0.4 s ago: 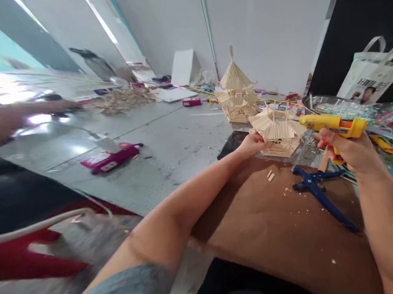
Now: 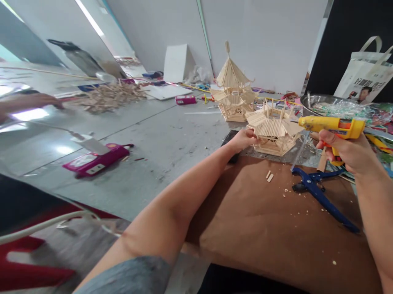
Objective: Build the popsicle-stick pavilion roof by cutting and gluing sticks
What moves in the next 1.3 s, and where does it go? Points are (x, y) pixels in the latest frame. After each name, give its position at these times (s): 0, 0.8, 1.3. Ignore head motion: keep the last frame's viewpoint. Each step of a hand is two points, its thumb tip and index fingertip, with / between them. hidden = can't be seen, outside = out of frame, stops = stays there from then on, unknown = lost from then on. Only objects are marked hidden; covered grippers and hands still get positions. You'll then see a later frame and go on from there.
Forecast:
yellow hot glue gun: (334, 129) (345, 122) (337, 122)
left hand: (261, 142)/(261, 141) (249, 145)/(249, 144) (269, 173)/(266, 175)
right hand: (319, 132)/(318, 138) (337, 121)/(333, 128) (330, 122)/(328, 127)

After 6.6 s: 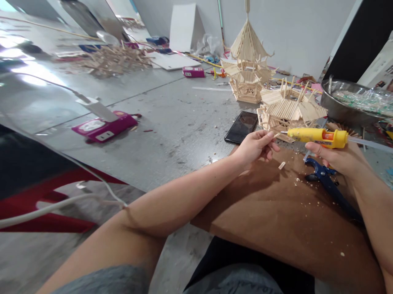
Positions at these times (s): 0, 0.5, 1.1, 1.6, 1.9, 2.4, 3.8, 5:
yellow hot glue gun: (331, 132) (344, 127) (366, 116) (364, 115) stops
short cut wooden stick: (276, 133) (277, 128) hidden hidden hidden hidden (265, 107) (267, 110)
left hand: (274, 132)/(273, 140) (278, 129)/(270, 137) (286, 133)/(283, 141) (300, 130)/(296, 138) (297, 131)/(293, 138) (288, 135)/(286, 137) (263, 108)/(256, 112) (263, 111)/(257, 116)

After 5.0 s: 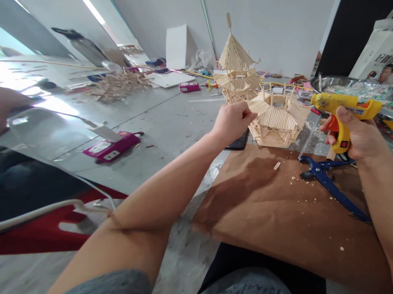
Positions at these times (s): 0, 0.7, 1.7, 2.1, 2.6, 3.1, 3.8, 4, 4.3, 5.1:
left hand: (252, 116)/(247, 121) (254, 115)/(249, 120) (254, 114)/(250, 119) (238, 101)/(237, 116) (256, 148)/(256, 145) (263, 142)/(261, 138) (258, 131)/(256, 127) (259, 137)/(257, 128) (281, 138)/(280, 132) (275, 148)/(276, 145)

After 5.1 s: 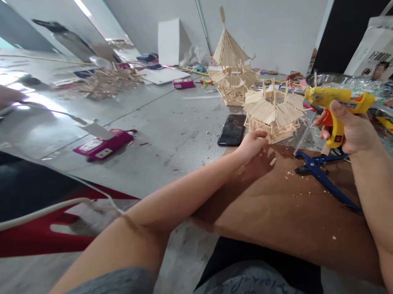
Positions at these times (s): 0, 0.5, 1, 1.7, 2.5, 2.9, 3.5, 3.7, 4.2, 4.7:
yellow hot glue gun: (338, 105) (338, 105) (337, 104) (311, 119) (296, 130) (296, 128) (302, 129) stops
short cut wooden stick: (273, 162) (275, 161) (275, 156) (269, 138) (277, 142) (278, 144) (261, 129) stops
left hand: (270, 144)/(272, 142) (274, 162)/(271, 163) (271, 158)/(271, 161) (270, 135)/(265, 150) (276, 140)/(274, 154) (277, 145)/(275, 152) (259, 129)/(259, 135) stops
right hand: (331, 103)/(324, 107) (330, 103)/(323, 108) (329, 104)/(324, 107) (291, 133)/(294, 129) (280, 143)/(282, 137) (280, 142)/(282, 135) (288, 141)/(294, 145) (289, 141)/(295, 146) (288, 143)/(297, 150) (289, 144)/(294, 147)

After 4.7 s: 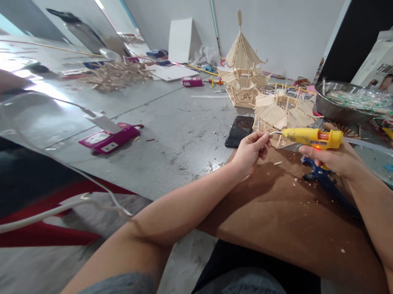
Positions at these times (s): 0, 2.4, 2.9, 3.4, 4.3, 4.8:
yellow hot glue gun: (313, 139) hidden hidden hidden (346, 121) (345, 121)
left hand: (271, 134)/(270, 140) (278, 123)/(275, 127) (277, 124)/(275, 127) (279, 124)/(275, 127) stops

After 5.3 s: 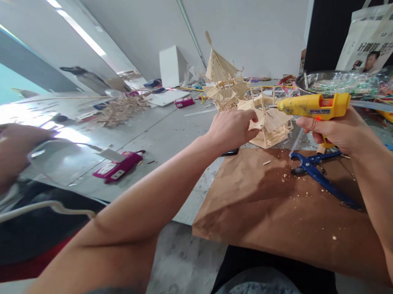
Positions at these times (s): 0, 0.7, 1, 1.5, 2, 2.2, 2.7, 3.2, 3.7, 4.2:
yellow hot glue gun: (314, 108) (339, 90) (342, 88) (350, 85) (364, 79) (361, 83) (362, 107) (384, 135) (350, 124) (345, 121)
left hand: (255, 131)/(254, 123) (264, 149)/(265, 146) (265, 146)/(265, 151) (275, 143)/(275, 148) (271, 149)/(272, 154) (272, 152)/(274, 156) (273, 153)/(274, 158) (273, 153)/(274, 158) (273, 154)/(274, 159) (277, 163)/(277, 163)
right hand: (298, 121)/(306, 123) (329, 99)/(332, 103) (343, 97)/(335, 106) (350, 96)/(339, 106) (373, 83)/(357, 96) (372, 83)/(355, 97) (367, 102)/(361, 114) (383, 128)/(386, 133) (347, 122)/(354, 126) (337, 135)/(339, 133)

